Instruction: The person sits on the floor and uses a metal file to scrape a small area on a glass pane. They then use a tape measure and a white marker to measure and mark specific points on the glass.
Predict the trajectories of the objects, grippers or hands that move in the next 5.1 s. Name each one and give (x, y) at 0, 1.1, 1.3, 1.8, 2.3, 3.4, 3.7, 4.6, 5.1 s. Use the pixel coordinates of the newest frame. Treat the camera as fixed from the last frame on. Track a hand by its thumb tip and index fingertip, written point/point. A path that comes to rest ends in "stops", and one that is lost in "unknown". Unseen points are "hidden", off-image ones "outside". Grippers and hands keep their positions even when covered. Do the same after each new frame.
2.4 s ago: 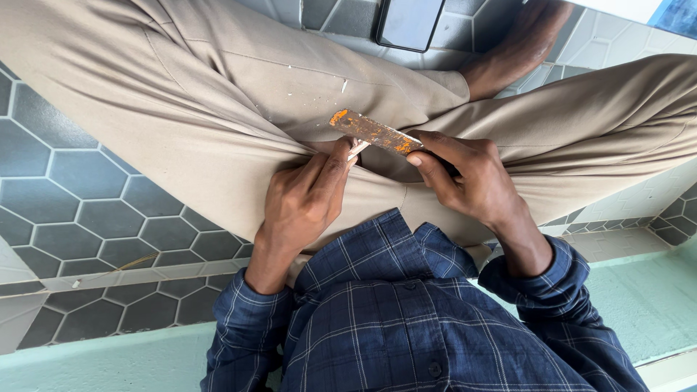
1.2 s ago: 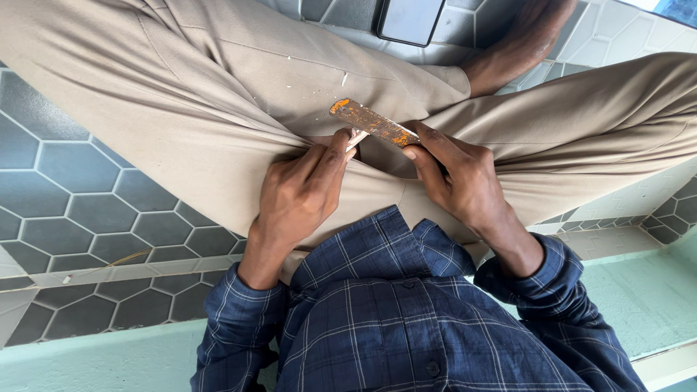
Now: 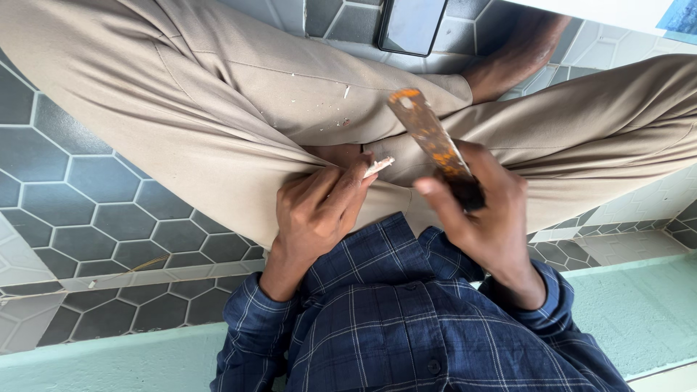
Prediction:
rusty metal file: (433, 139) (377, 156) (372, 150) (386, 148) (378, 182) (385, 197) (382, 191) (434, 133) (435, 163)
white marking pencil: (375, 168) (392, 211) (386, 216) (384, 212) (386, 228) (370, 169) (371, 164) (367, 177) (376, 187)
left hand: (371, 176)/(367, 156) (381, 221)/(376, 203) (381, 218)/(375, 205) (379, 210)/(371, 198) (378, 234)/(372, 214) (354, 186)/(364, 161) (352, 184)/(360, 165) (358, 184)/(356, 171) (370, 191)/(366, 178)
right hand: (416, 181)/(436, 153) (395, 203)/(393, 201) (383, 205)/(378, 210) (393, 197)/(384, 201) (390, 212)/(388, 211) (390, 226)/(399, 177) (391, 216)/(401, 169) (446, 169)/(452, 130) (450, 186)/(436, 181)

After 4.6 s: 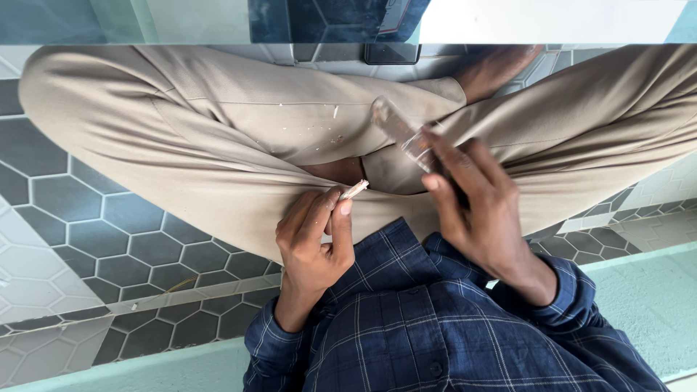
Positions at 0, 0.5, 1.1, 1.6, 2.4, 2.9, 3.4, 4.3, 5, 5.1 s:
rusty metal file: (414, 142) (414, 173) (386, 167) (374, 170) (386, 191) (448, 163) (458, 132) (356, 119) (297, 109) (296, 108)
white marking pencil: (352, 192) (360, 201) (358, 200) (353, 196) (349, 187) (223, 143) (169, 74) (161, 60) stops
left hand: (344, 199)/(341, 187) (356, 205)/(350, 194) (356, 202)/(349, 195) (353, 199)/(347, 191) (343, 196)/(342, 178) (217, 167)/(215, 153) (168, 89)/(151, 62) (158, 88)/(144, 51) (167, 80)/(143, 49) (165, 80)/(138, 47)
right hand: (430, 176)/(431, 136) (430, 194)/(418, 190) (410, 205)/(398, 162) (397, 208)/(389, 163) (406, 232)/(418, 168) (459, 216)/(445, 189) (445, 155)/(432, 127) (348, 133)/(315, 113) (346, 179)/(319, 100) (340, 178)/(319, 99)

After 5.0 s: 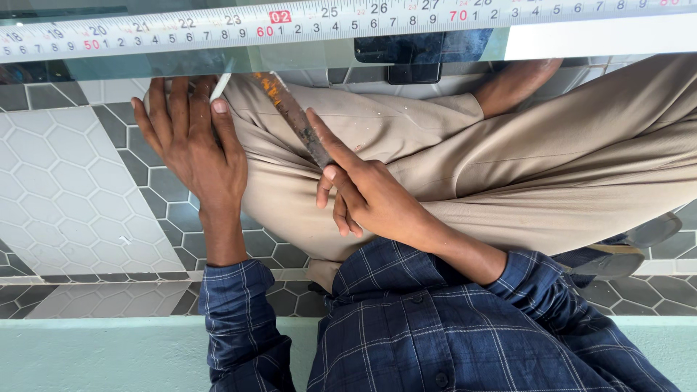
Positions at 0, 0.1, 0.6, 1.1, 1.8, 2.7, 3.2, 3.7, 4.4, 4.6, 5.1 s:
white marking pencil: (220, 86) (220, 86) (219, 86) (218, 87) (357, 173) outside outside outside outside outside outside
left hand: (215, 100)/(209, 80) (214, 100)/(206, 79) (216, 99)/(208, 79) (217, 100)/(209, 80) (353, 197)/(368, 183) (593, 190)/(659, 147) (573, 158)/(647, 99) (606, 160)/(680, 100) (622, 148)/(687, 109) (628, 167)/(690, 128) (632, 145)/outside
right hand: (336, 177)/(313, 113) (331, 176)/(315, 113) (326, 170)/(315, 112) (325, 171)/(315, 115) (364, 128)/(357, 113) outside outside outside outside outside outside

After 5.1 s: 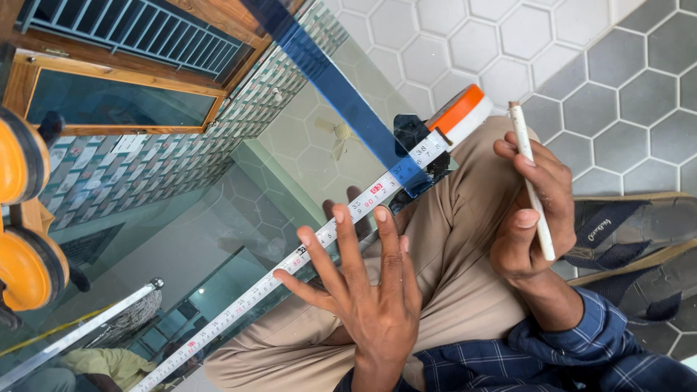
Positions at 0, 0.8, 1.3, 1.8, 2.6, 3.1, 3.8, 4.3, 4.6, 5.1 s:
white marking pencil: (531, 181) (531, 179) (546, 170) (526, 124) (499, 121) (476, 128) (468, 129) (471, 132) (472, 132) (466, 131)
orange and white tape measure: (460, 115) (460, 115) (460, 115) (460, 115) (450, 158) (447, 155) (450, 153) (449, 154) (446, 155) (436, 155)
left hand: (398, 245)/(383, 216) (390, 253)/(377, 228) (394, 266)/(383, 253) (398, 249)/(380, 222) (384, 234)/(393, 201) (376, 230)/(388, 201) stops
right hand: (529, 215)/(525, 161) (531, 207)/(525, 156) (541, 195)/(541, 149) (476, 155)/(488, 109) (444, 168)/(456, 127) (437, 170)/(451, 125) (432, 179)/(448, 127) (428, 180)/(447, 131) stops

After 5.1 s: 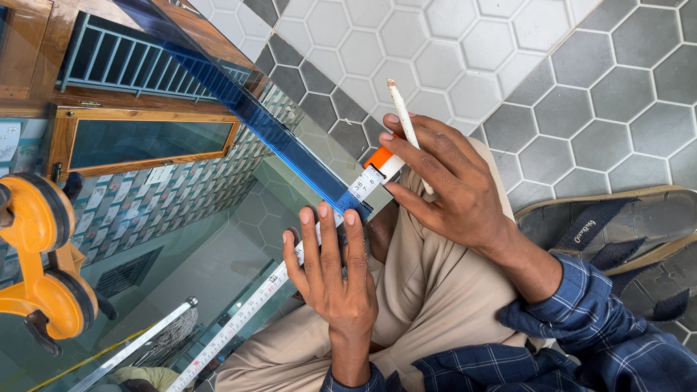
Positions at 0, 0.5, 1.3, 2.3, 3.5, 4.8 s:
white marking pencil: (409, 135) (444, 149) (411, 210) (421, 207) (408, 224) (415, 218)
left hand: (350, 236)/(353, 212) (355, 230)/(353, 211) (355, 234)/(353, 213) (361, 233)/(356, 214) stops
right hand: (389, 187)/(387, 141) (405, 204)/(424, 142) (393, 213)/(385, 197) (400, 214)/(393, 195) (394, 224)/(385, 204) (399, 217)/(395, 199)

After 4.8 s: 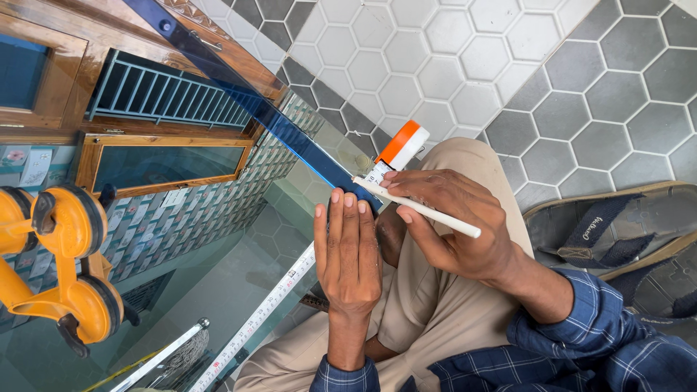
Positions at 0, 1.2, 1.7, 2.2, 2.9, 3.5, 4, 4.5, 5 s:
white marking pencil: (416, 206) (407, 214) (399, 214) (398, 207) (427, 187) (392, 164) (391, 184) (391, 195) (399, 187)
right hand: (401, 206)/(396, 188) (393, 211)/(384, 193) (393, 218)/(381, 197) (396, 214)/(380, 190) (395, 186)/(375, 172) (360, 175)/(362, 164) (357, 186)/(363, 179) (361, 190)/(366, 190) (360, 184)/(361, 177)

